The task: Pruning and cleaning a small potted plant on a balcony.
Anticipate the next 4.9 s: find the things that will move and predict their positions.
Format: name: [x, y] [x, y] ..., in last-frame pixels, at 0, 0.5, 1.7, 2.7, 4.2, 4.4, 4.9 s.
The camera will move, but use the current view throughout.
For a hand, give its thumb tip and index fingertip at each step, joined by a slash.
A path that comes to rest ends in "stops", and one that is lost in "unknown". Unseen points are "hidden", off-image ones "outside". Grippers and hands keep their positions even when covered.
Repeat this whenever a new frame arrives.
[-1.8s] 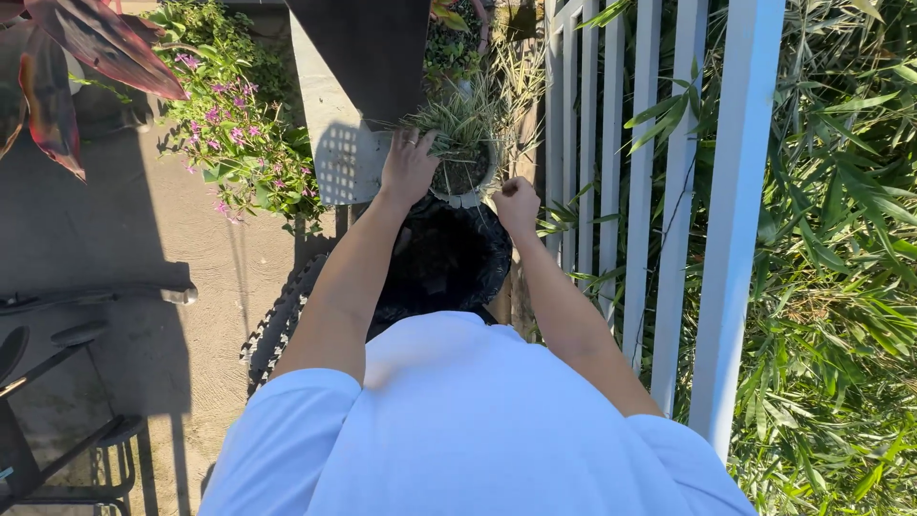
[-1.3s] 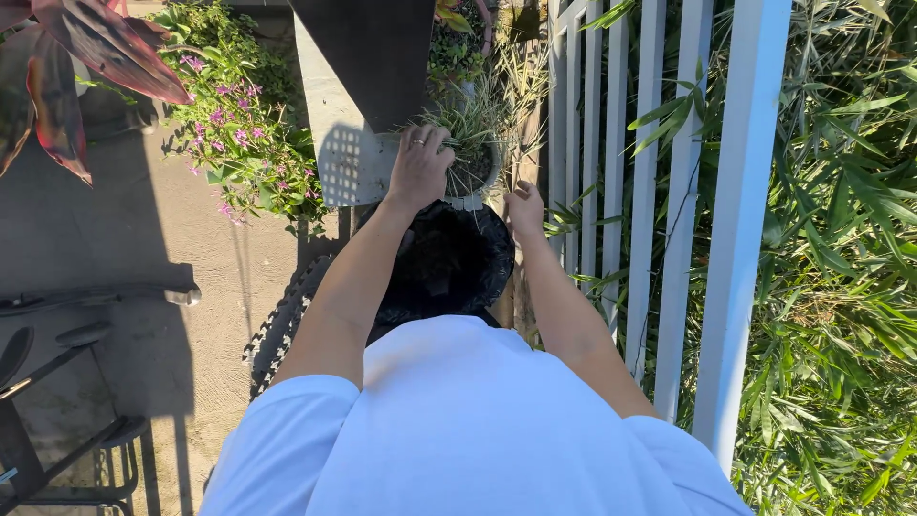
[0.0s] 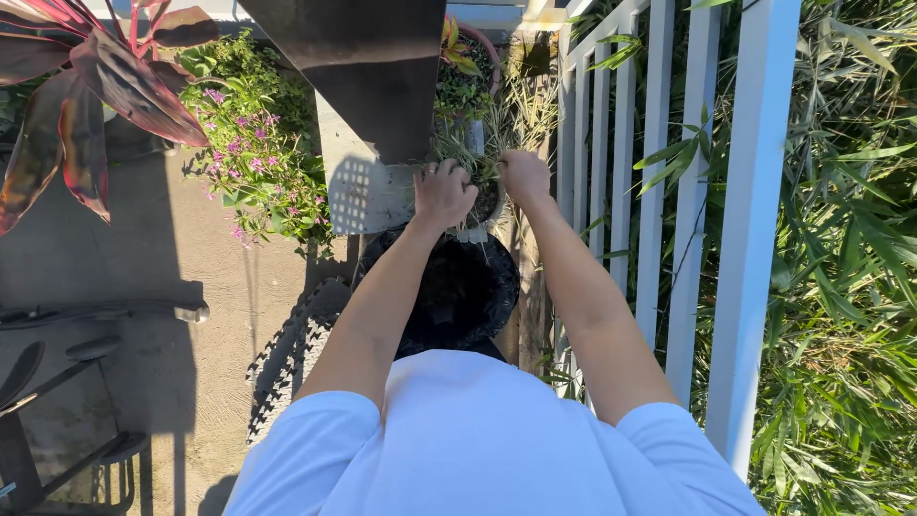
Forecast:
left hand: [470, 190]/[464, 184] [455, 199]/[466, 178] [439, 225]/[468, 179] [457, 236]/[455, 179] [444, 222]/[453, 180] [450, 234]/[453, 178] [454, 231]/[456, 180]
right hand: [499, 164]/[502, 164] [497, 159]/[493, 151] [496, 195]/[494, 192] [477, 185]/[476, 165] [489, 205]/[492, 204] [486, 241]/[488, 242] [482, 244]/[489, 240]

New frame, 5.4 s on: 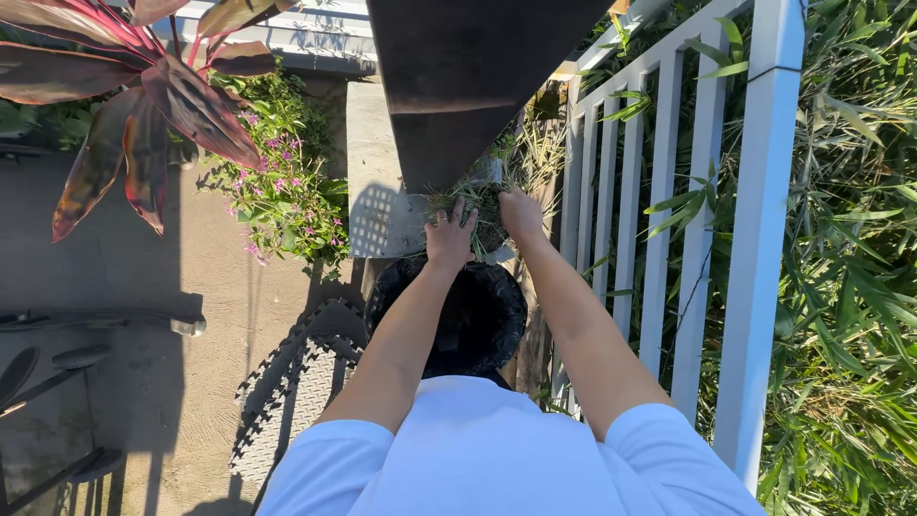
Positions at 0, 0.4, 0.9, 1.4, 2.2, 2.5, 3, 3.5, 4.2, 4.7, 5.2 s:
right hand: [507, 204]/[503, 201] [503, 203]/[503, 198] [509, 202]/[507, 190] [553, 155]/[554, 159] [513, 232]/[515, 223] [497, 197]/[492, 192] [511, 216]/[509, 209] [503, 219]/[505, 212] [492, 210]/[489, 199] [500, 249]/[502, 247] [518, 252]/[523, 248]

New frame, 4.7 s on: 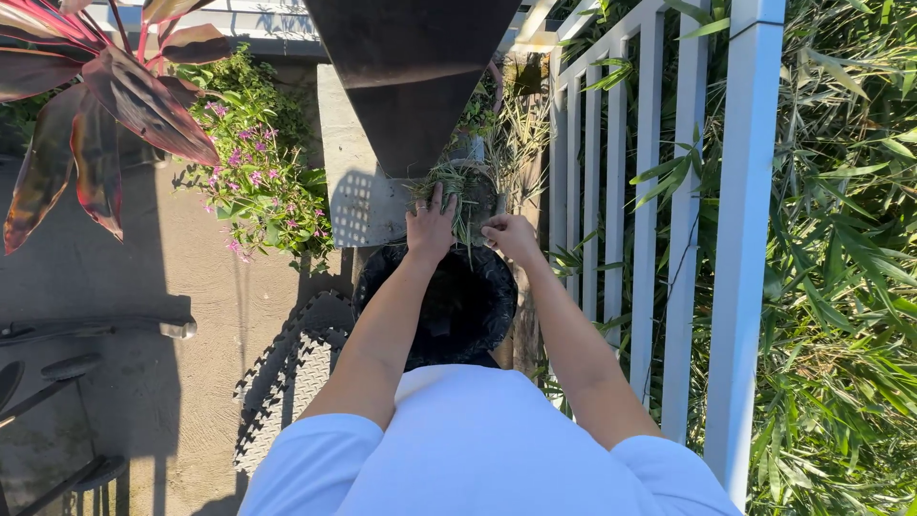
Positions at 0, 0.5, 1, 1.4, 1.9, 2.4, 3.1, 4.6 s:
left hand: [451, 240]/[453, 195] [455, 241]/[456, 195] [454, 239]/[454, 194] [454, 238]/[454, 194] [454, 242]/[454, 195] [452, 238]/[453, 194] [451, 238]/[452, 194] [486, 242]/[483, 204]
right hand: [484, 230]/[486, 227] [502, 231]/[507, 227] [490, 180]/[485, 173] [476, 271]/[477, 266] [486, 214]/[486, 196] [488, 206]/[485, 201] [483, 222]/[487, 217] [501, 198]/[505, 185]

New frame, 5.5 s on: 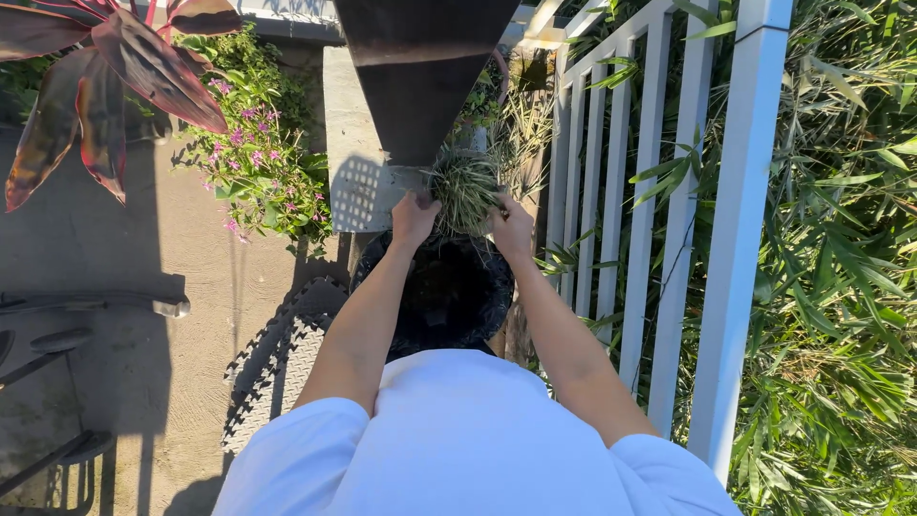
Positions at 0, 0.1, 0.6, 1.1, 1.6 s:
left hand: [435, 203]/[425, 196] [439, 204]/[431, 200] [449, 228]/[429, 206] [471, 244]/[473, 250] [456, 268]/[448, 275]
right hand: [491, 208]/[495, 194] [510, 205]/[512, 198] [516, 208]/[522, 202] [510, 210]/[501, 211] [456, 227]/[449, 232]

